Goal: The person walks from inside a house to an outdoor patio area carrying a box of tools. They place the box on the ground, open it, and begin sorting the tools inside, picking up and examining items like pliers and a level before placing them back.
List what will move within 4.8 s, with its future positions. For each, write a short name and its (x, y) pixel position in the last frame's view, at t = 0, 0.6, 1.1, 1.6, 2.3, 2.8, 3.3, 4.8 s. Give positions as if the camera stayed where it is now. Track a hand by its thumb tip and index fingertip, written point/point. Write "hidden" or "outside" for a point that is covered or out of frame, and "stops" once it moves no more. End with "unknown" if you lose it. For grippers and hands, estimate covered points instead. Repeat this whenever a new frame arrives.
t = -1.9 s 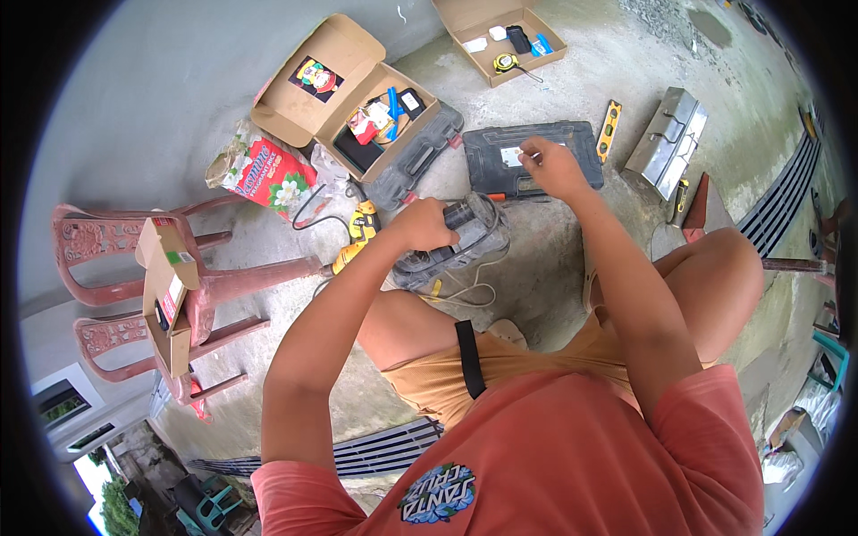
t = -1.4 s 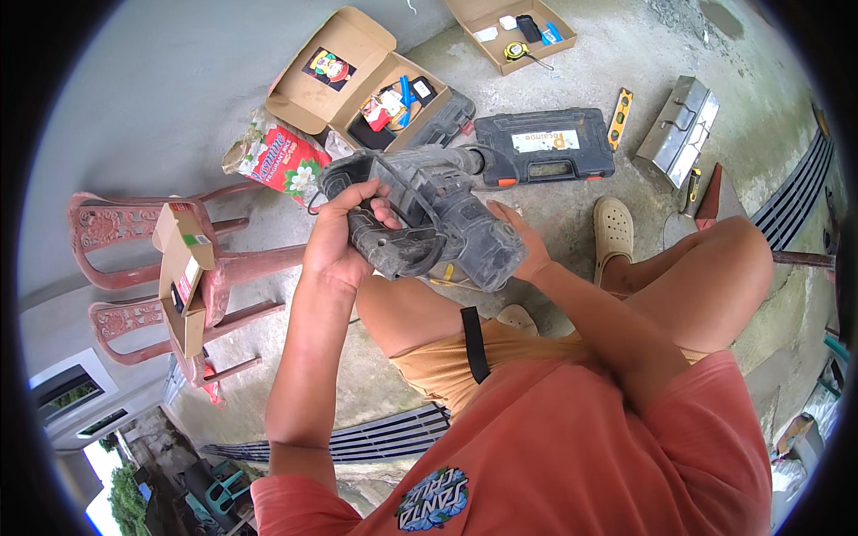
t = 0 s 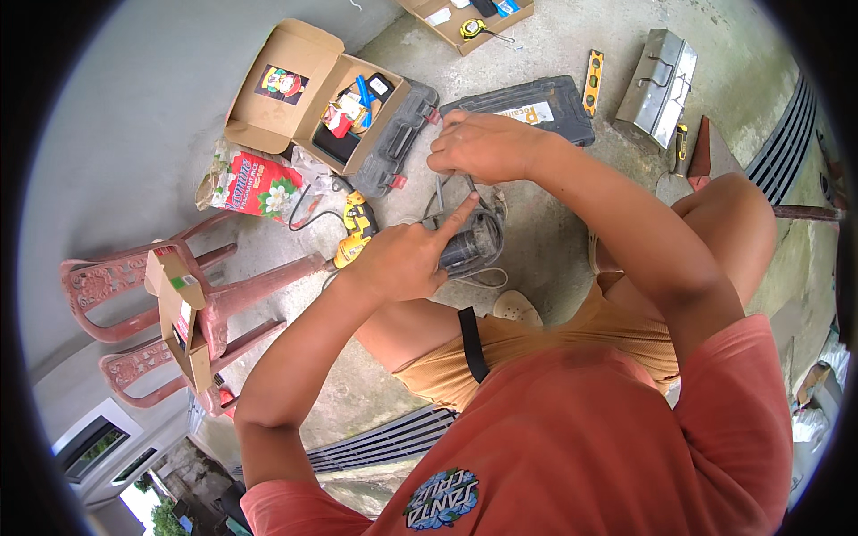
gray rotary hammer drill with cord: (463, 241) (436, 222) (428, 165) (422, 182) (441, 238) (448, 226) (441, 184) (482, 189)
left hand: (434, 275)/(469, 200) (409, 201)/(408, 199) (386, 133)/(384, 138) (387, 151)/(385, 156) (427, 278)/(475, 227) (446, 221)/(440, 219) (398, 163)/(394, 168) (494, 205)/(502, 163)
right hand: (462, 166)/(453, 167) (534, 215)/(531, 199) (410, 293)/(420, 268) (502, 260)/(522, 265) (452, 160)/(458, 138) (512, 83)/(515, 112) (453, 292)/(450, 277) (447, 150)/(432, 137)

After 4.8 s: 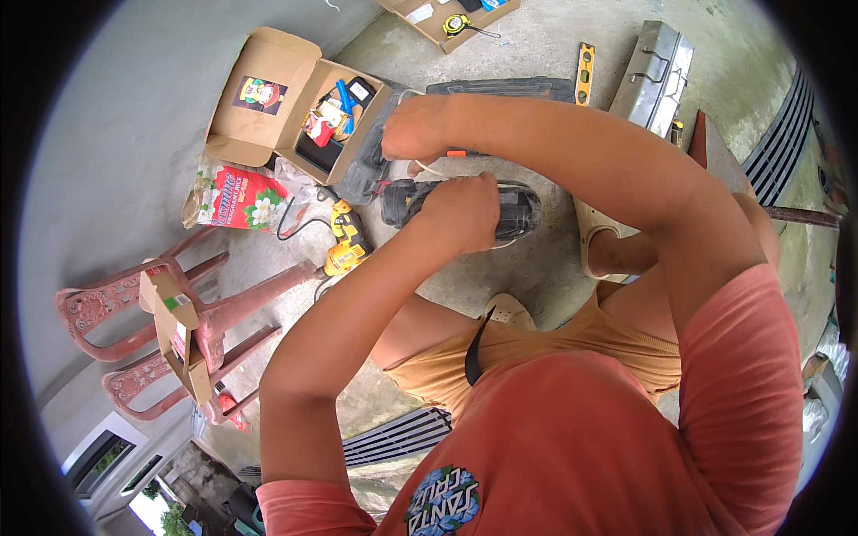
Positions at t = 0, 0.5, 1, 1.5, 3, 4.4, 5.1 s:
gray rotary hammer drill with cord: (463, 208) (449, 197) (474, 181) (456, 187) (446, 204) (484, 218) (495, 250)
left hand: (474, 227)/(484, 179) (467, 169)/(453, 177) (458, 113)/(456, 120) (453, 114)/(454, 121) (446, 219)/(481, 190) (510, 257)/(499, 216) (527, 285)/(518, 253)
right hand: (425, 167)/(409, 153) (526, 111)/(534, 115) (420, 241)/(442, 211) (511, 313)/(504, 301) (579, 30)/(578, 37) (460, 89)/(465, 95) (476, 227)/(473, 218)

